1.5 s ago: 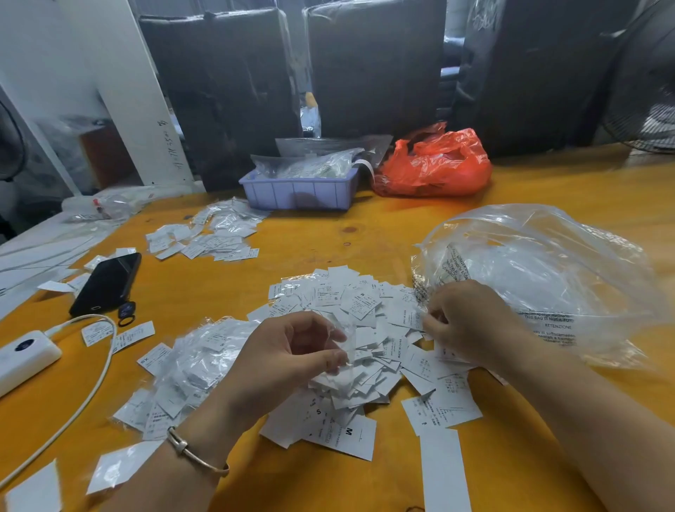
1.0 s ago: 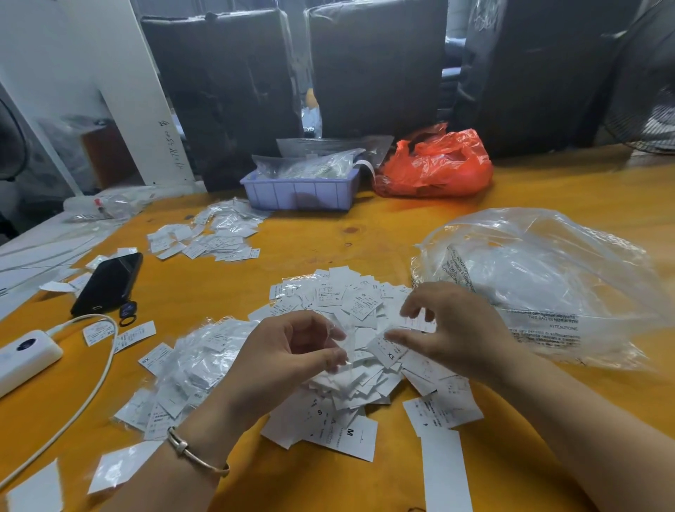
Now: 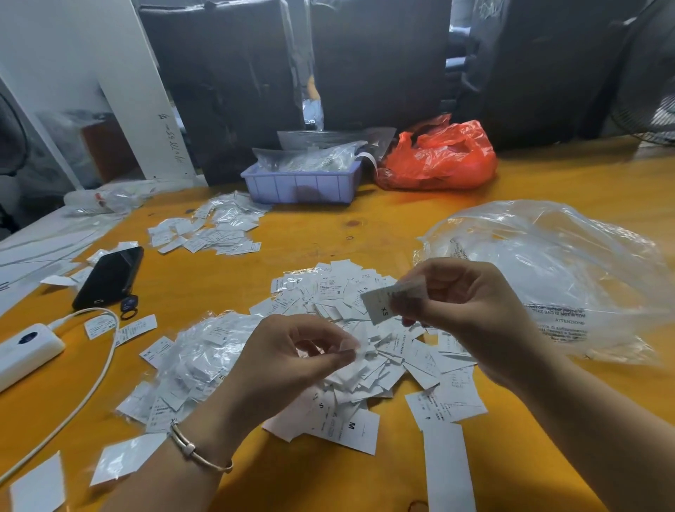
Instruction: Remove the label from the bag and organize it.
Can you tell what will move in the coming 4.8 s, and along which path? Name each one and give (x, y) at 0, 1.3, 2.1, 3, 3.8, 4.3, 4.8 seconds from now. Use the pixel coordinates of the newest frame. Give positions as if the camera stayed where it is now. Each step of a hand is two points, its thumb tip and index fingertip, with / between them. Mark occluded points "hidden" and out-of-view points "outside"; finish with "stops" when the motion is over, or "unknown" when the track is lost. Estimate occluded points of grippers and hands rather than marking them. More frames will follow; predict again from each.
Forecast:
white printed label: (392, 300) (380, 339) (343, 377) (251, 355) hidden hidden hidden
small clear plastic pouch: (354, 341) (356, 354) (343, 372) (251, 352) hidden hidden hidden
left hand: (353, 354)/(359, 345) (362, 363)/(366, 354) (354, 347)/(355, 342) (260, 320)/(258, 325) (312, 333)/(317, 318) (319, 338)/(326, 329) (323, 341)/(331, 332)
right hand: (395, 309)/(395, 302) (385, 337)/(377, 336) (357, 351)/(351, 339) (497, 283)/(491, 270) (515, 282)/(504, 280) (514, 276)/(508, 280) (492, 261)/(496, 262)

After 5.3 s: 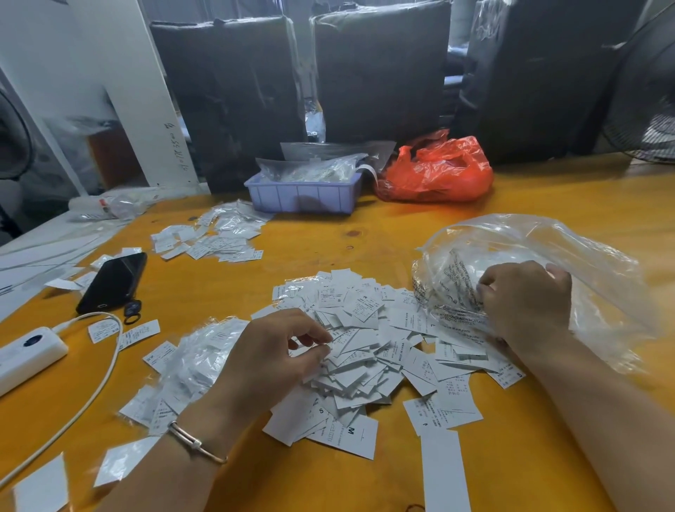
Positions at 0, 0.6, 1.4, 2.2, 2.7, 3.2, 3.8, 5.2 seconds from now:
small clear plastic pouch: hidden (381, 322) (355, 345) (363, 350) (351, 330) (335, 315) (334, 314) (343, 334)
white printed label: hidden hidden hidden hidden hidden hidden (372, 308) (356, 323)
left hand: (326, 349)/(332, 340) (349, 325)/(345, 303) (354, 353)/(344, 360) (357, 369)/(358, 373) (342, 338)/(346, 335) (338, 332)/(336, 329) (339, 334)/(335, 332) (349, 341)/(351, 343)
right hand: (489, 283)/(485, 289) (395, 308)/(393, 310) (368, 339)/(366, 318) (381, 315)/(377, 298) (367, 324)/(355, 280) (364, 311)/(363, 276) (377, 292)/(373, 294) (370, 321)/(367, 298)

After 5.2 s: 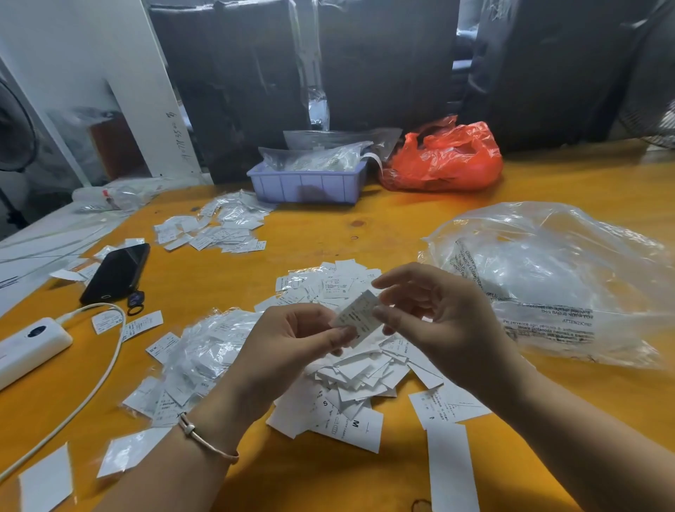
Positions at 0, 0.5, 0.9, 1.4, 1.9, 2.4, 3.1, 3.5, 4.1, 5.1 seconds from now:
small clear plastic pouch: (347, 326) (339, 323) (338, 348) (273, 342) (247, 340) hidden hidden hidden hidden hidden
white printed label: (361, 315) (341, 321) (336, 352) (274, 347) (248, 344) hidden hidden hidden hidden hidden
left hand: (353, 333)/(356, 335) (345, 322)/(350, 326) (355, 325)/(353, 315) (256, 313)/(261, 314) (212, 318)/(237, 316) (278, 305)/(290, 301) (312, 322)/(328, 317) (313, 322)/(329, 318) (315, 323)/(329, 320) (334, 320)/(329, 326)
right hand: (375, 312)/(372, 289) (368, 311)/(363, 314) (364, 324)/(363, 325) (458, 267)/(451, 259) (514, 284)/(506, 280) (501, 266)/(505, 277) (484, 237)/(490, 242) (504, 273)/(503, 272) (476, 250)/(493, 258) (361, 320)/(359, 278)

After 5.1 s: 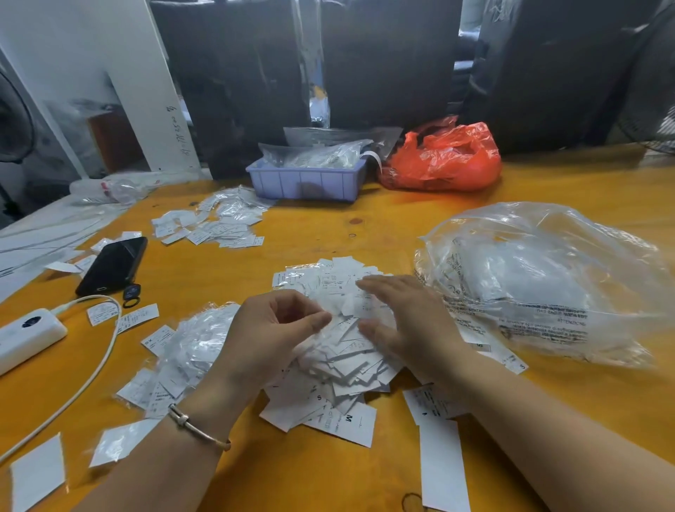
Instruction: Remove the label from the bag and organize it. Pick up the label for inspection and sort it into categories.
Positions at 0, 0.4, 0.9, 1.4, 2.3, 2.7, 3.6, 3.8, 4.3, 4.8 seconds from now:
small clear plastic pouch: (336, 305) (342, 301) (346, 303) (352, 312) (352, 315) (351, 315) (349, 329) (352, 333) (352, 332) (362, 339)
white printed label: hidden hidden (399, 274) (382, 269) (382, 277) (388, 272) (370, 313) (367, 330) (362, 313) (369, 323)
left hand: (330, 316)/(325, 322) (333, 321)/(325, 321) (341, 318)/(334, 314) (347, 330)/(344, 321) (348, 332)/(345, 321) (348, 331)/(345, 321) (350, 328)/(352, 332) (354, 333)/(354, 332) (351, 322)/(352, 313) (357, 340)/(362, 328)
right hand: (357, 317)/(356, 275) (372, 302)/(377, 308) (408, 258)/(410, 260) (394, 271)/(400, 237) (394, 281)/(399, 256) (399, 275)/(407, 252) (383, 303)/(383, 294) (374, 320)/(369, 309) (354, 324)/(355, 320) (364, 333)/(366, 333)

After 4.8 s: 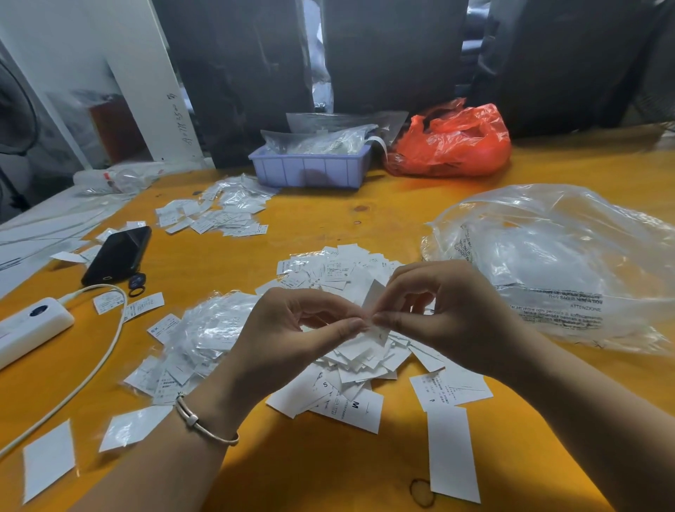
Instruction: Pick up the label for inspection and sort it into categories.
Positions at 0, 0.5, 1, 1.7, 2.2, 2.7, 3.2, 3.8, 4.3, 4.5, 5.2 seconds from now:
small clear plastic pouch: (368, 325) (369, 317) (370, 320) (358, 313) (356, 301) (279, 304) (243, 316) hidden hidden hidden hidden
white printed label: (376, 308) (418, 226) (378, 273) (379, 287) (361, 295) (280, 302) (243, 316) hidden hidden hidden hidden
left hand: (363, 326)/(368, 314) (362, 327)/(362, 314) (362, 324)/(363, 316) (354, 315)/(358, 312) (353, 310)/(359, 302) (289, 275)/(288, 283) (243, 308)/(230, 301) (296, 289)/(288, 276) (317, 299)/(318, 293) (317, 300)/(318, 293) (343, 293)/(331, 263)
right hand: (370, 319)/(372, 319) (426, 239)/(437, 179) (386, 274)/(389, 222) (390, 285)/(382, 254) (384, 276)/(370, 258) (394, 271)/(392, 253) (478, 253)/(474, 254) (501, 250)/(502, 261) (530, 255)/(519, 246) (530, 255)/(517, 217) (409, 259)/(407, 268)

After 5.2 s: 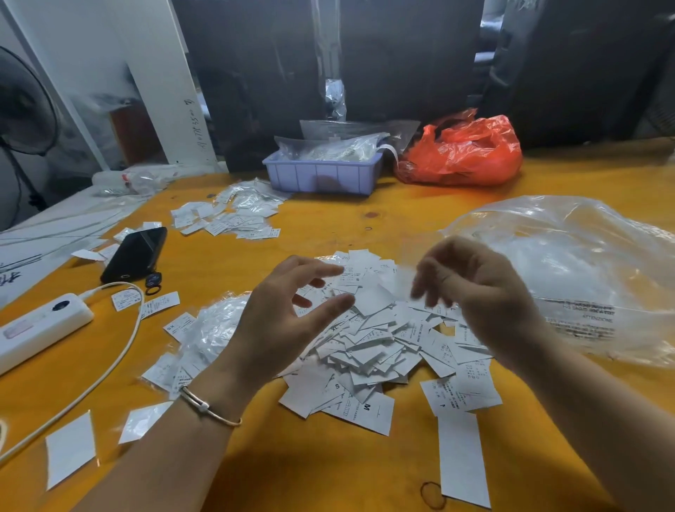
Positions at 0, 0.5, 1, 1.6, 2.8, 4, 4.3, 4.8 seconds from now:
small clear plastic pouch: (406, 283) (369, 297) (331, 276) (322, 270) (374, 318) (372, 328) (372, 330) (382, 336)
white printed label: hidden hidden hidden (400, 279) (412, 265) (411, 268) (404, 280) (394, 287)
left hand: (358, 297)/(346, 268) (357, 310)/(355, 311) (328, 282)/(324, 282) (338, 287)/(348, 285) (382, 336)/(377, 342) (374, 322)/(373, 314) (375, 322)/(373, 314) (379, 335)/(377, 327)
right hand: (423, 266)/(421, 274) (390, 287)/(391, 276) (371, 312)/(368, 306) (407, 284)/(407, 263) (423, 263)/(411, 218) (412, 271)/(427, 211) (405, 281)/(406, 231) (410, 267)/(390, 250)

